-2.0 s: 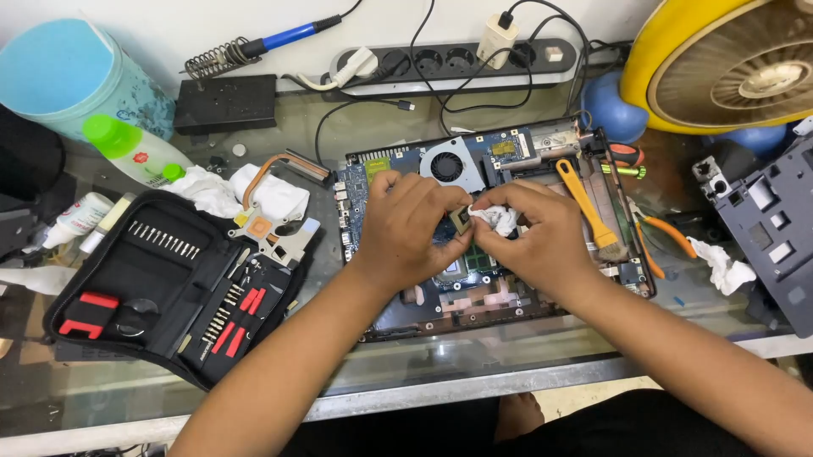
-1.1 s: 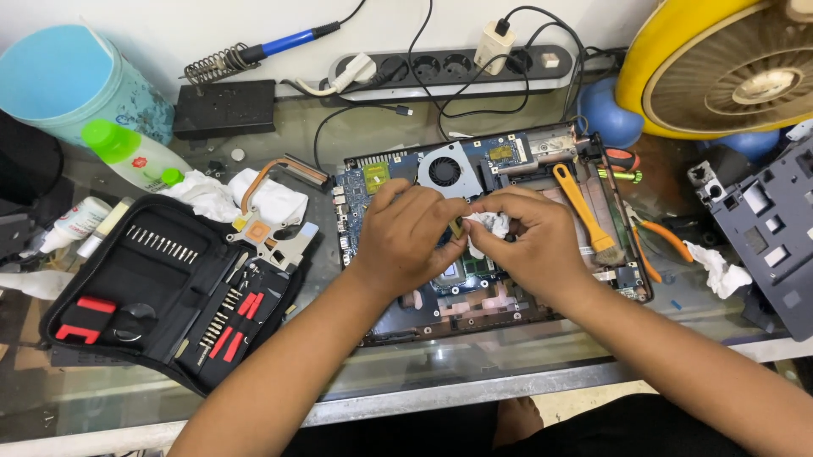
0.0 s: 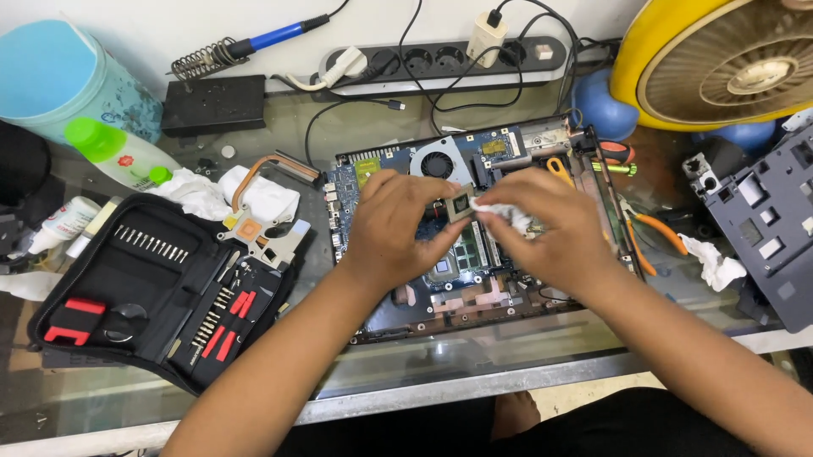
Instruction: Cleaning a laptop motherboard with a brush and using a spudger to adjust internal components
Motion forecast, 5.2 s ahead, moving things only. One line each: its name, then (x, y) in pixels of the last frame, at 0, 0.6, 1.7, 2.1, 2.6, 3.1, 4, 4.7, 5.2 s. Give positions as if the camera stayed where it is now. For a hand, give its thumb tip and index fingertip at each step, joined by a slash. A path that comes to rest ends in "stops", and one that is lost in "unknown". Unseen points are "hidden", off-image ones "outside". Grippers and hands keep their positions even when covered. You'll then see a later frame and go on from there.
square green CPU chip: (461, 203) (462, 202) (471, 220) (470, 222) (459, 222) (400, 179) (365, 245) (392, 178) (398, 188)
crumpled white tissue: (506, 216) (531, 195) (666, 192) hidden hidden hidden hidden hidden hidden
left hand: (464, 215)/(456, 193) (469, 215)/(456, 202) (473, 218)/(461, 218) (468, 223)/(458, 222) (457, 222)/(455, 216) (401, 194)/(388, 183) (367, 255)/(354, 248) (393, 178)/(391, 164) (396, 183)/(401, 176)
right hand: (486, 208)/(480, 199) (525, 184)/(503, 172) (662, 206)/(657, 170) (743, 167)/(744, 140) unknown

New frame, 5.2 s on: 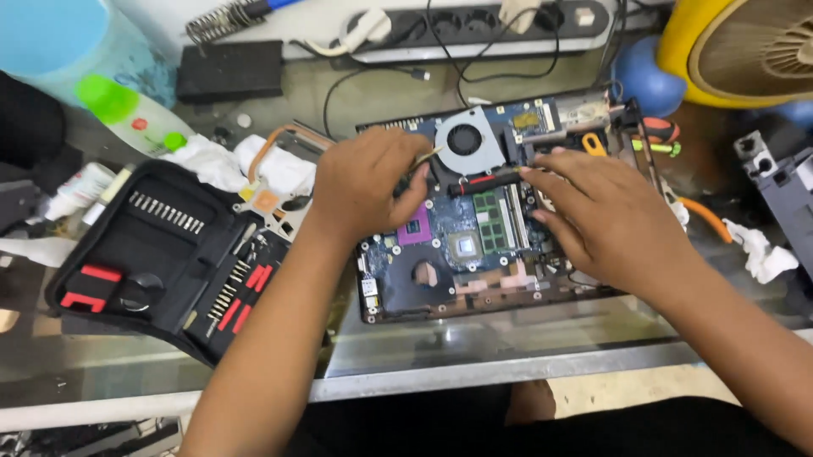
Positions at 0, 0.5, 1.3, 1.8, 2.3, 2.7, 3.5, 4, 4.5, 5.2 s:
square green CPU chip: (420, 163) (423, 149) (420, 159) (422, 166) (426, 165) (428, 163) (416, 168) (416, 153) (397, 131) (401, 135)
black and red screwdriver: (489, 182) (489, 182) (503, 173) (653, 146) (653, 172) (617, 180) (599, 188) (593, 176) (591, 174) (588, 182)
left hand: (419, 157)/(424, 149) (426, 155)/(429, 141) (425, 158)/(424, 142) (426, 164)/(430, 149) (426, 165)/(428, 151) (425, 166)/(428, 151) (409, 172)/(419, 157) (408, 161)/(416, 142) (390, 140)/(390, 121) (394, 144)/(396, 123)
right hand: (539, 213)/(526, 177) (542, 213)/(527, 180) (555, 184)/(533, 162) (619, 187)/(687, 115) (606, 187)/(751, 147) (592, 203)/(649, 174) (566, 213)/(652, 158) (569, 211)/(641, 122) (570, 221)/(632, 114) (574, 225)/(625, 122)

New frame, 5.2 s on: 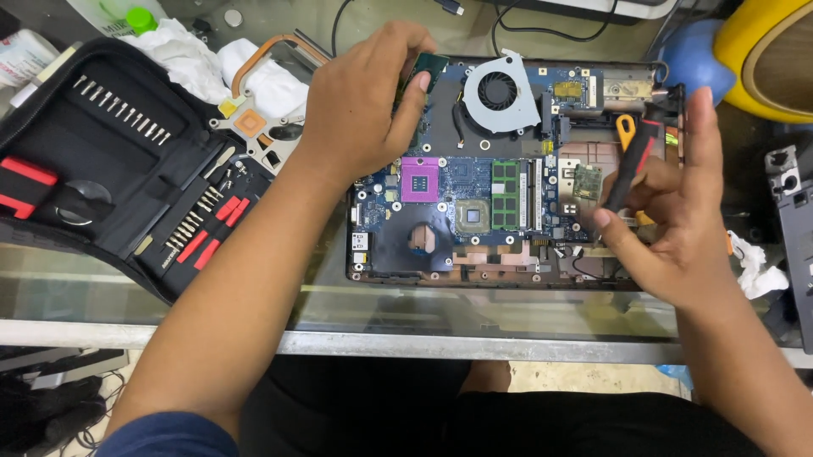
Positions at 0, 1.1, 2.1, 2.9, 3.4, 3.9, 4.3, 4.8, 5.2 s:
square green CPU chip: (429, 69) (438, 87) (443, 88) (443, 90) (444, 89) (443, 88) (442, 92) (444, 89) (436, 75)
black and red screwdriver: (630, 165) hidden (580, 189) stops
orange-handled brush: (629, 140) (629, 140) (629, 140) (629, 140) (661, 173) (639, 220) (634, 243) (641, 232) (646, 220)
left hand: (419, 78)/(427, 52) (430, 95)/(435, 72) (431, 96)/(438, 73) (436, 92)/(443, 71) (434, 94)/(441, 72) (431, 95)/(441, 75) (433, 98)/(442, 75) (432, 95)/(440, 73) (426, 82)/(431, 59)
right hand: (597, 211)/(696, 101) (461, 165)/(458, 155) (715, 153)/(711, 171) (671, 203)/(687, 178) (666, 204)/(673, 168) (591, 220)/(591, 216) (597, 239)/(591, 233) (602, 237)/(596, 233) (606, 227)/(600, 222)

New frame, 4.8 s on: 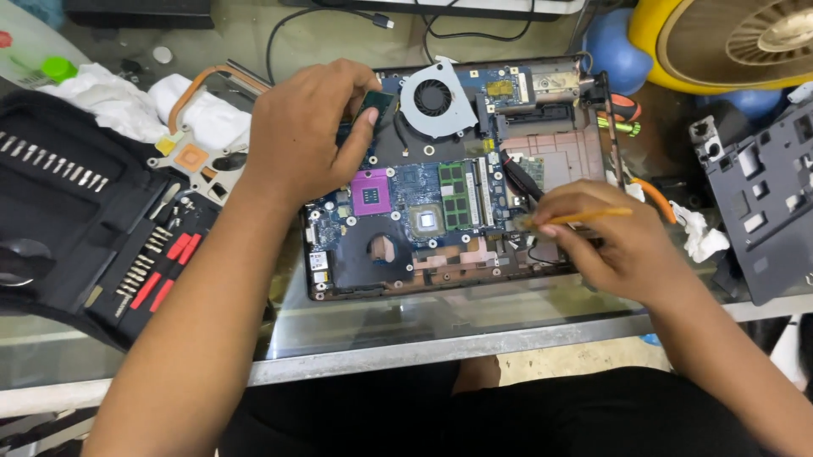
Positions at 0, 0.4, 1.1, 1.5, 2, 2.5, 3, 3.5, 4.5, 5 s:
square green CPU chip: (377, 104) (365, 92) (357, 87) (357, 84) (362, 89) stops
orange-handled brush: (572, 218) (578, 204) (593, 208) (585, 200) (593, 204) (574, 204) (576, 214) (565, 213) (564, 200) (563, 196)
left hand: (367, 111)/(370, 89) (356, 100)/(357, 78) (349, 91)/(349, 71) (349, 93)/(345, 69) (354, 96)/(350, 73) stops
right hand: (547, 226)/(541, 223) (549, 216)/(543, 212) (547, 225)/(546, 223) (546, 218)/(545, 211) (552, 208)/(551, 204) (535, 220)/(535, 214) (526, 227)/(529, 218) (525, 229)/(525, 217) (529, 225)/(531, 216) (525, 225)/(533, 215)

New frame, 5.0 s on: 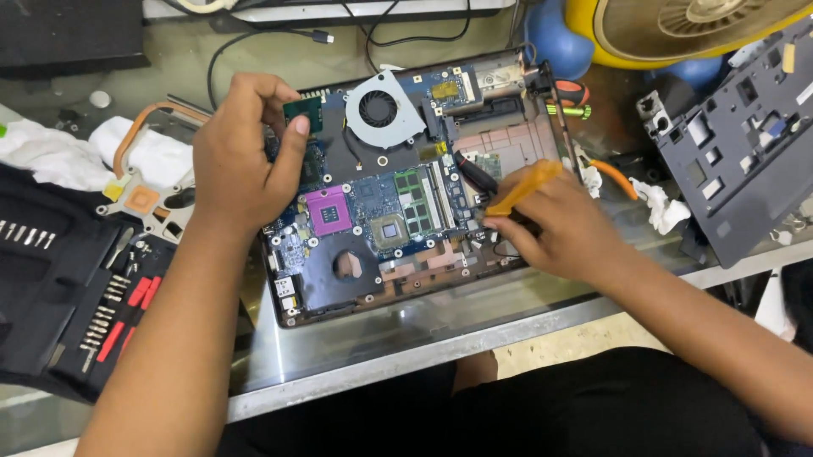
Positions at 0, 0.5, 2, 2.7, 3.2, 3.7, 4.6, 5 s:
square green CPU chip: (302, 114) (307, 115) (304, 114) (305, 115) (304, 115) (304, 114) (305, 115) (353, 123)
orange-handled brush: (521, 190) (527, 197) (507, 193) (482, 223) (486, 232) (483, 229) (494, 210) (520, 209)
left hand: (297, 116)/(289, 97) (297, 115)/(289, 93) (297, 119)/(290, 98) (299, 118)/(291, 98) (298, 118)/(291, 99) (298, 119)/(291, 99) (300, 119)/(292, 99) (346, 131)/(345, 105)

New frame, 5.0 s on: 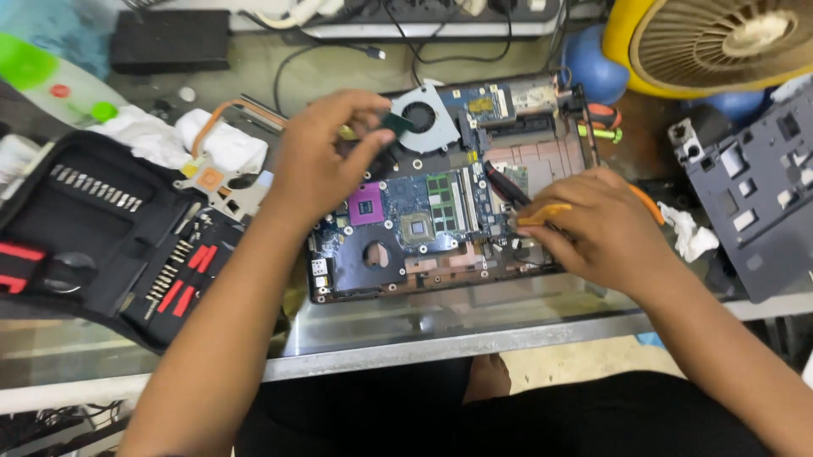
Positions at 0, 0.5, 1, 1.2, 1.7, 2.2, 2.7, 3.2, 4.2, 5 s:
square green CPU chip: (395, 126) (451, 150) (453, 143) (397, 132) (153, 243) (157, 195) (189, 169) (216, 147) hidden hidden
orange-handled brush: (540, 216) (569, 215) (569, 213) (572, 213) (576, 215) (574, 213) (574, 211) (584, 214) (585, 205) (710, 138)
silver laptop cooling fan: (424, 121) (437, 113) (436, 152) (379, 153) (140, 271) (156, 263) hidden hidden (212, 100) hidden
left hand: (388, 133)/(389, 110) (460, 135)/(441, 149) (451, 121)/(443, 139) (387, 119)/(385, 127) (136, 235)/(139, 245) (149, 188)/(135, 194) (208, 137)/(189, 136) (201, 219)/(130, 189) (241, 138)/(199, 55) (228, 114)/(211, 63)
right hand: (521, 231)/(525, 223) (543, 239)/(542, 230) (543, 239)/(539, 234) (544, 244)/(540, 235) (546, 249)/(540, 236) (543, 249)/(541, 240) (544, 247)/(540, 239) (548, 249)/(546, 239) (546, 244)/(544, 233) (697, 196)/(688, 192)

